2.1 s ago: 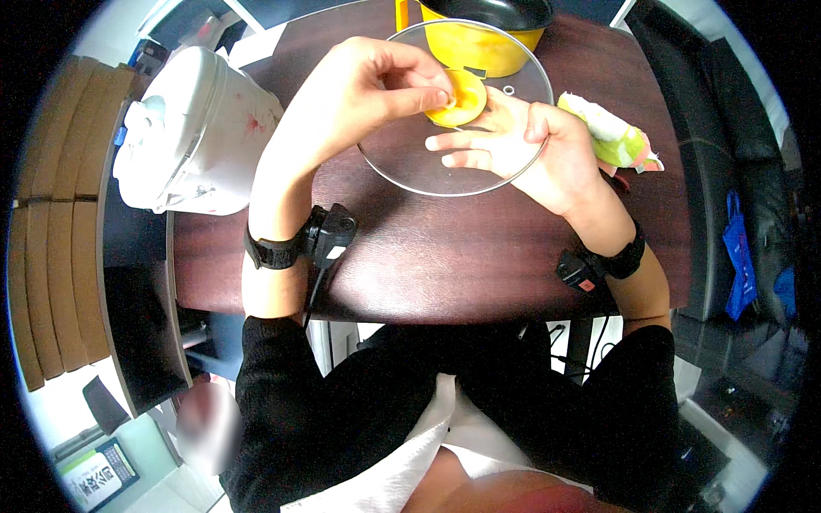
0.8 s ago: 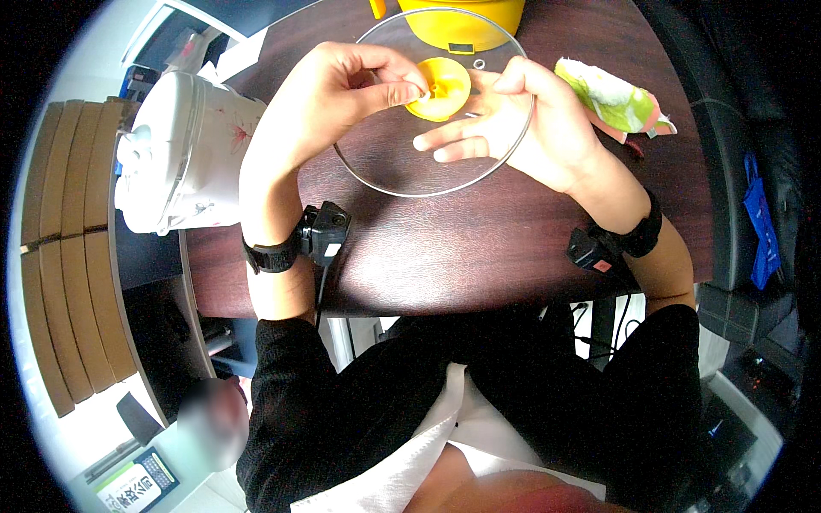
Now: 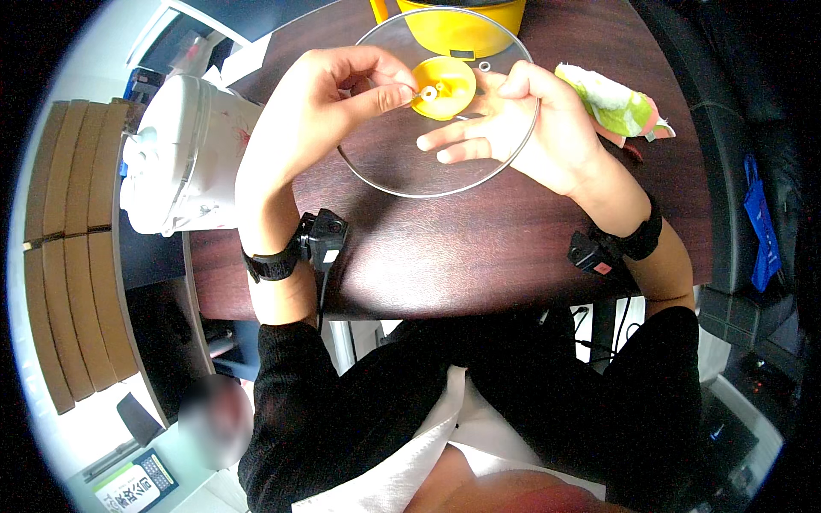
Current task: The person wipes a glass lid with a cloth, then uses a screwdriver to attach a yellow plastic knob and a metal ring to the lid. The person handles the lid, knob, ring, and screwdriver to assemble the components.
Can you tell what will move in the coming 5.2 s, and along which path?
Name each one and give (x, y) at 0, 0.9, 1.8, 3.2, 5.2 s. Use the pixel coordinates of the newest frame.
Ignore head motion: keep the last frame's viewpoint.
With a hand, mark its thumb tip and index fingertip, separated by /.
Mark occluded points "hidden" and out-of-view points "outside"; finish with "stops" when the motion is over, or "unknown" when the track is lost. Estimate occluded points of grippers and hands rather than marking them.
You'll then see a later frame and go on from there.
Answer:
glass pot lid: (439, 101) (443, 85) (438, 82) (440, 97) (441, 102)
small screw with washer: (427, 94) (434, 77) (432, 75) (430, 91) (429, 95)
left hand: (409, 97)/(409, 89) (366, 31)/(371, 18) (371, 39)/(372, 28) (413, 88)/(412, 72) (410, 93)/(411, 77)
right hand: (500, 75)/(434, 85) (517, 52)/(436, 65) (531, 80)/(430, 67) (489, 70)/(447, 100) (497, 75)/(433, 95)

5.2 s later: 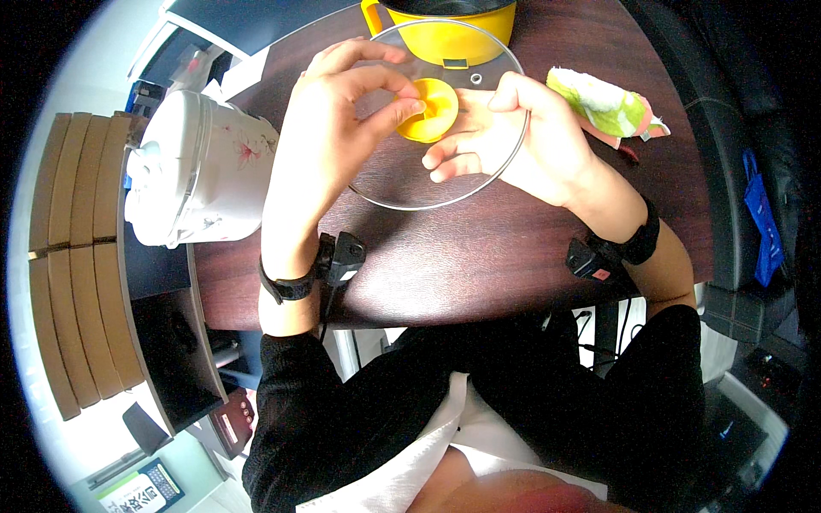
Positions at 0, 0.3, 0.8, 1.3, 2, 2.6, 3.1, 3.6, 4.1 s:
glass pot lid: (434, 113) (432, 113) (432, 97) (412, 126) (402, 125) (406, 130) (413, 122) (410, 127) (408, 128)
yellow plastic knob: (430, 110) (428, 110) (432, 93) (417, 125) (408, 124) stops
small screw with washer: (422, 106) (421, 106) (427, 92) (409, 123) (395, 125) (402, 128) (406, 120) stops
left hand: (404, 105)/(404, 89) (407, 107)/(410, 90) (333, 70)/(348, 48) (340, 129)/(412, 96) (334, 140)/(396, 94) (324, 123)/(400, 97) (331, 125)/(393, 97) (344, 133)/(394, 98) (356, 138)/(397, 99)
right hand: (487, 83)/(426, 106) (487, 86)/(429, 107) (502, 77)/(425, 88) (465, 103)/(421, 121) (457, 93)/(454, 80) (454, 86)/(448, 96) (461, 84)/(451, 91) (460, 86)/(451, 95) (451, 89)/(457, 51)

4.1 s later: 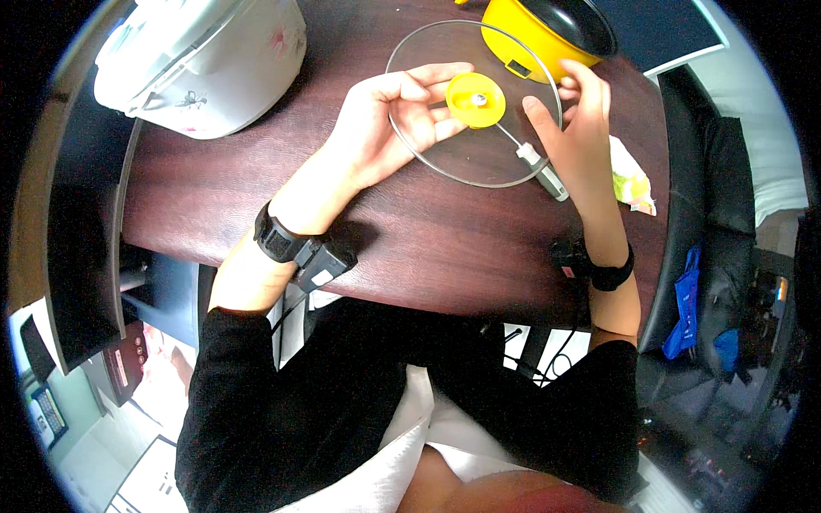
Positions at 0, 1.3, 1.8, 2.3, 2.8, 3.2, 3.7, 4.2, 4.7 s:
glass pot lid: (473, 103) (466, 117) (462, 118) (465, 119) (461, 124) (461, 119) (463, 123) (459, 127) (457, 136)
yellow plastic knob: (475, 100) (466, 114) (459, 119) (461, 120) (458, 125) (457, 125) (454, 125) (451, 127) (446, 139)
small screw with washer: (478, 100) (475, 112) (473, 116) (473, 117) (472, 123) (469, 119) (467, 124) (463, 128) (459, 135)
left hand: (424, 83)/(471, 70) (423, 81)/(475, 85) (424, 84)/(472, 85) (427, 91)/(473, 87) (430, 98)/(473, 92) (426, 97)/(469, 91) (438, 107)/(470, 92) (442, 110)/(471, 101) (444, 114)/(473, 112)
right hand: (529, 93)/(552, 66) (482, 113)/(485, 105) (481, 123)/(479, 111) (478, 118)/(482, 109) (479, 129)/(486, 119) (475, 121)/(483, 116) (470, 123)/(479, 118) (467, 130)/(476, 123) (463, 137)/(473, 127)

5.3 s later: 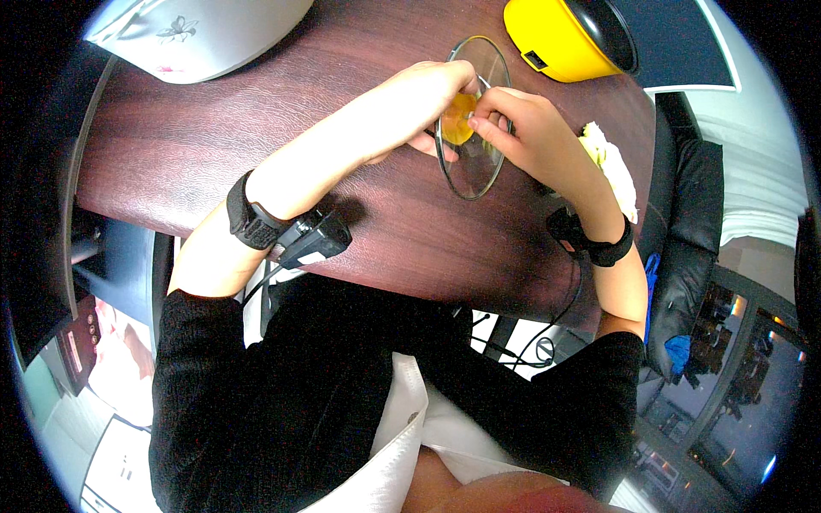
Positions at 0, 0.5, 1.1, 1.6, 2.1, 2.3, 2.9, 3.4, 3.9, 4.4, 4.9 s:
glass pot lid: (472, 117) (474, 118) (477, 118) (493, 106) stops
yellow plastic knob: (458, 118) (460, 120) (470, 120) (494, 106) stops
small screw with washer: (471, 118) (473, 120) (477, 119) (499, 107) stops
left hand: (470, 81)/(480, 96) (474, 84)/(485, 102) (467, 109)/(486, 103) (458, 95)/(496, 85) (459, 87)/(500, 76) (458, 85)/(497, 74) (454, 86)/(494, 70) (458, 86)/(493, 74) (456, 82)/(495, 67) (457, 86)/(496, 73) (457, 87)/(496, 77)
right hand: (474, 124)/(487, 119) (476, 123)/(487, 120) (482, 124)/(491, 119) (511, 108)/(516, 105) (516, 109)/(517, 95) (510, 104)/(515, 93) (509, 94)/(518, 91) (504, 103)/(509, 95) (510, 102)/(513, 94) (502, 98)/(509, 91) (506, 108)/(516, 100)

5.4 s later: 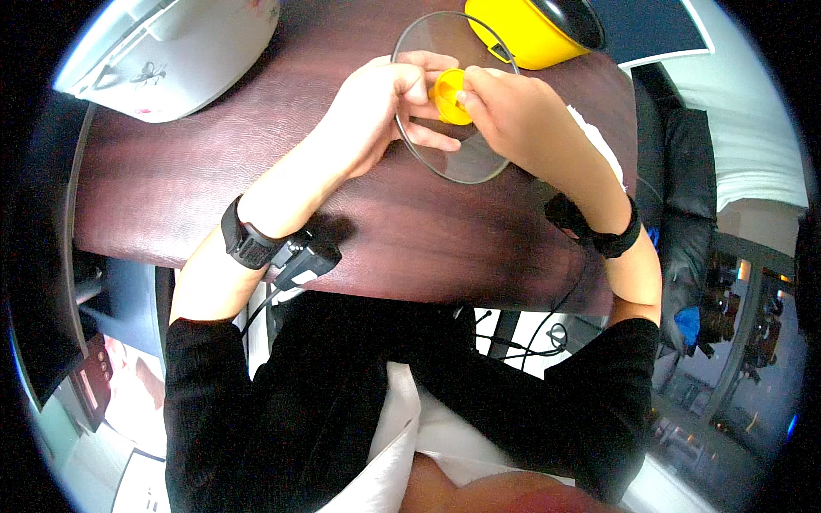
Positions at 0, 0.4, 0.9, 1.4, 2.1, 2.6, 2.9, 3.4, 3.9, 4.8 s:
glass pot lid: (455, 97) (454, 88) (453, 90) (455, 93) (433, 39) (411, 7) (422, 16) (430, 21) (433, 22) (422, 12)
yellow plastic knob: (452, 97) (453, 88) (452, 90) (456, 93) (434, 38) (412, 10) (420, 15) (430, 21) (433, 22) (419, 10)
small screw with washer: (459, 97) (459, 88) (459, 91) (462, 93) (438, 37) (414, 10) (425, 16) (433, 23) (436, 24) (424, 12)
gray-handled screwdriver: (533, 166) (533, 166) (533, 166) (533, 166) (506, 128) (539, 145) (539, 103) (544, 86) (541, 92) (522, 101)
left hand: (425, 89)/(455, 69) (418, 81)/(452, 59) (411, 80)/(453, 58) (411, 76)/(455, 60) (403, 42)/(421, 14) (388, 27)/outside (394, 31)/outside (403, 38)/outside (402, 39)/outside (395, 30)/outside
right hand: (466, 97)/(473, 94) (467, 91)/(472, 86) (464, 90)/(471, 80) (467, 87)/(481, 80) (514, 154)/(534, 138) (548, 168)/(549, 156) (542, 134)/(554, 111) (544, 118)/(559, 92) (538, 123)/(550, 100) (532, 114)/(508, 135)

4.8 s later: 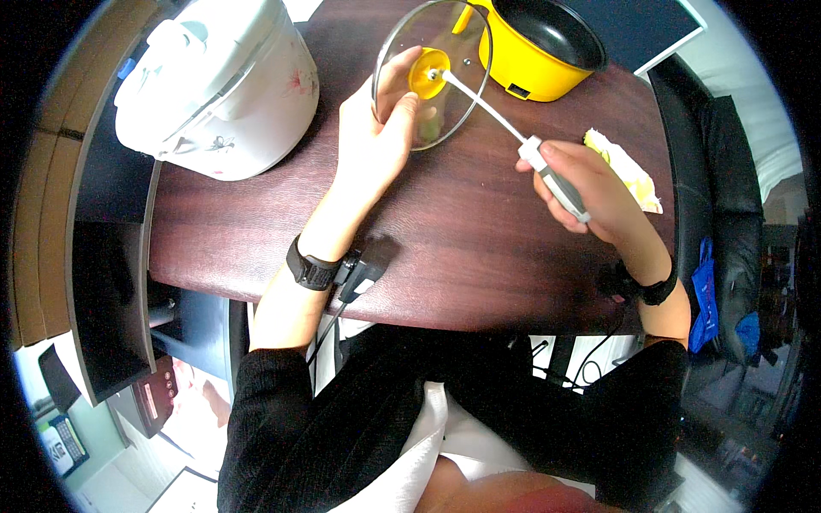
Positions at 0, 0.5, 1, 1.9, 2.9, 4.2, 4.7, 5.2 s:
glass pot lid: (432, 74) (436, 81) (440, 89) (430, 81) (430, 80) (431, 84) (414, 74) (423, 77)
yellow plastic knob: (430, 73) (438, 82) (442, 90) (430, 80) (430, 79) (431, 83) (414, 73) (423, 76)
small screw with washer: (434, 74) (440, 82) (444, 90) (435, 80) (434, 79) (436, 84) (418, 73) (426, 76)
gray-handled screwdriver: (523, 142) (540, 127) (546, 129) (533, 128) (503, 154) (529, 135) (494, 143) (508, 142)
left hand: (414, 96)/(418, 53) (415, 95)/(418, 58) (418, 100)/(423, 62) (410, 93)/(414, 53) (408, 95)/(414, 51) (409, 98)/(415, 54) (398, 91)/(400, 50) (403, 95)/(411, 53)
right hand: (541, 149)/(527, 172) (554, 151)/(564, 127) (561, 153)/(569, 126) (541, 154)/(550, 147) (512, 174)/(501, 193) (534, 147)/(550, 160) (508, 142)/(492, 173) (516, 142)/(516, 179)

